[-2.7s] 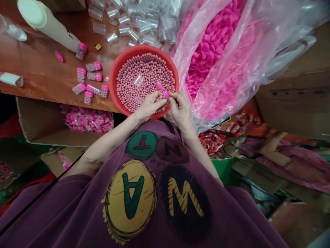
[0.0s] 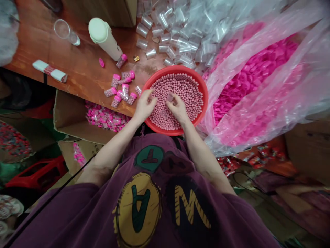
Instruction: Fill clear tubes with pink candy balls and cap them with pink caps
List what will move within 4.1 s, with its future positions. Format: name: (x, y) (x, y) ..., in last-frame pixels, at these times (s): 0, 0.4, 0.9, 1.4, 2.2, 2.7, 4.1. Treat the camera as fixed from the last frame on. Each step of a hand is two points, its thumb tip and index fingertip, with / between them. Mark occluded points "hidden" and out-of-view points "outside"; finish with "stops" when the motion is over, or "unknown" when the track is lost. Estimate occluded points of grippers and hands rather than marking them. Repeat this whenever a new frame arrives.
clear candy tube: (170, 99) (172, 104) (176, 104) (174, 108) (175, 104) (181, 113) (179, 115)
left hand: (156, 97)/(153, 90) (173, 109)/(174, 102) (173, 107)/(177, 104) (168, 110)/(170, 107) (173, 109)/(178, 101) (181, 102)/(185, 109) (179, 105)/(178, 108)
right hand: (166, 102)/(167, 94) (168, 110)/(168, 100) (171, 111)/(168, 107) (172, 108)/(171, 103) (182, 111)/(179, 108) (188, 108)/(182, 104) (214, 107)/(212, 106)

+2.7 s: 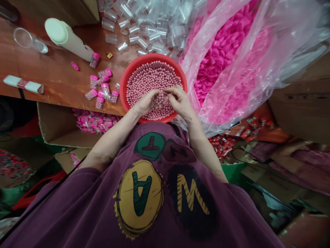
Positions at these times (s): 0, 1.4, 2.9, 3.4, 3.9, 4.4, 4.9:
clear candy tube: (160, 99) (158, 102) (167, 105) (171, 108) (169, 112) (168, 108) (167, 108)
pink flip cap: hidden hidden (168, 94) (173, 96) (173, 104) (170, 100) (167, 101)
left hand: (161, 90)/(166, 96) (159, 93)/(159, 96) (174, 99)/(172, 98) (177, 101)/(175, 100) (176, 109)/(171, 109) (170, 99)/(170, 102) (169, 105)/(171, 105)
right hand: (167, 94)/(162, 91) (197, 90)/(196, 89) (173, 101)/(168, 99) (176, 101)/(171, 98) (177, 88)/(169, 88) (160, 113)/(163, 95) (162, 113)/(162, 97)

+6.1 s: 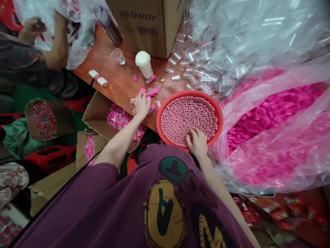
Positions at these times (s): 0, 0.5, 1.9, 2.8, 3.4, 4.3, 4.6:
left hand: (150, 100)/(148, 94) (152, 109)/(150, 99) unknown
right hand: (188, 135)/(190, 130) (189, 134)/(192, 130) (188, 136)/(191, 132) (190, 134)/(193, 130) (193, 136)/(194, 134) (193, 137)/(193, 134) (195, 138)/(195, 136)

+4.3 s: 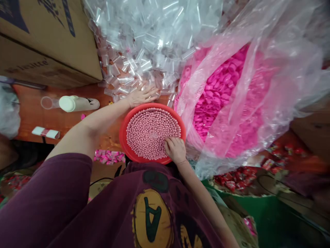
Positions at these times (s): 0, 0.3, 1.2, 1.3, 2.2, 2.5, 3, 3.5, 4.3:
clear candy tube: hidden hidden hidden hidden (151, 134) (152, 131) (152, 128) (152, 137) (159, 144)
left hand: (148, 103)/(156, 102) (167, 108)/(170, 112) (151, 89)/(153, 88) (145, 86)/(145, 84) (142, 139)/(146, 133) (146, 132)/(150, 130) (154, 131)/(155, 127) (155, 141)/(156, 134) (159, 138)/(165, 137)
right hand: (165, 142)/(164, 139) (167, 142)/(166, 140) (166, 143)/(163, 140) (166, 142)/(163, 139) (152, 135)/(151, 127) (154, 136)/(155, 126) (186, 139)/(185, 134) (206, 120)/(201, 119) (181, 126)/(182, 118)

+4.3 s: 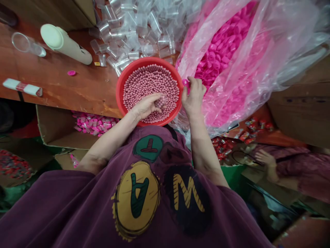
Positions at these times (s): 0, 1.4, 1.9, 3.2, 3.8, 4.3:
clear candy tube: (160, 103) (164, 104) (162, 105) (107, 111) hidden hidden
pink flip cap: (186, 83) (166, 97) (163, 99) (107, 105) hidden hidden
clear candy tube: hidden hidden hidden (149, 107) (155, 104) (156, 96)
left hand: (161, 95)/(167, 95) (166, 98)/(167, 98) (166, 98)/(166, 99) (111, 104)/(108, 104) (152, 107)/(155, 102) (153, 100)/(158, 97)
right hand: (184, 86)/(185, 77) (168, 97)/(165, 97) (167, 106)/(160, 101) (150, 114)/(151, 102) (154, 104)/(154, 100) (186, 100)/(183, 97)

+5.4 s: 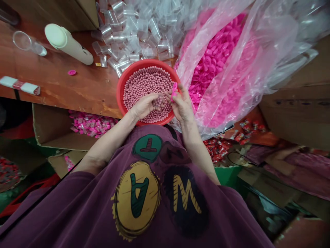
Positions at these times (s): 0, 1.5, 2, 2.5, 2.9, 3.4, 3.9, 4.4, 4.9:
clear candy tube: (160, 101) (162, 103) (161, 106) (163, 110) (162, 107) (158, 109) (156, 112) (111, 117) hidden
pink flip cap: (174, 92) (163, 95) (162, 97) (169, 105) (164, 100) (161, 104) (156, 106) (110, 110) hidden
clear candy tube: (140, 104) (140, 104) (140, 104) (140, 104) (140, 104) (140, 104) (140, 104) (138, 102) (147, 99)
left hand: (160, 96)/(165, 96) (165, 101)/(165, 100) (165, 100)/(165, 101) (167, 106)/(169, 107) (160, 102)/(166, 101) (162, 110)/(163, 107) (158, 108)/(157, 111) (115, 109)/(116, 110) (113, 109)/(108, 102)
right hand: (171, 92)/(175, 81) (167, 97)/(164, 95) (164, 100)/(160, 98) (173, 91)/(166, 91) (152, 113)/(161, 95) (157, 114)/(158, 98) (151, 116)/(153, 104) (141, 109)/(142, 98) (145, 104)/(148, 100)

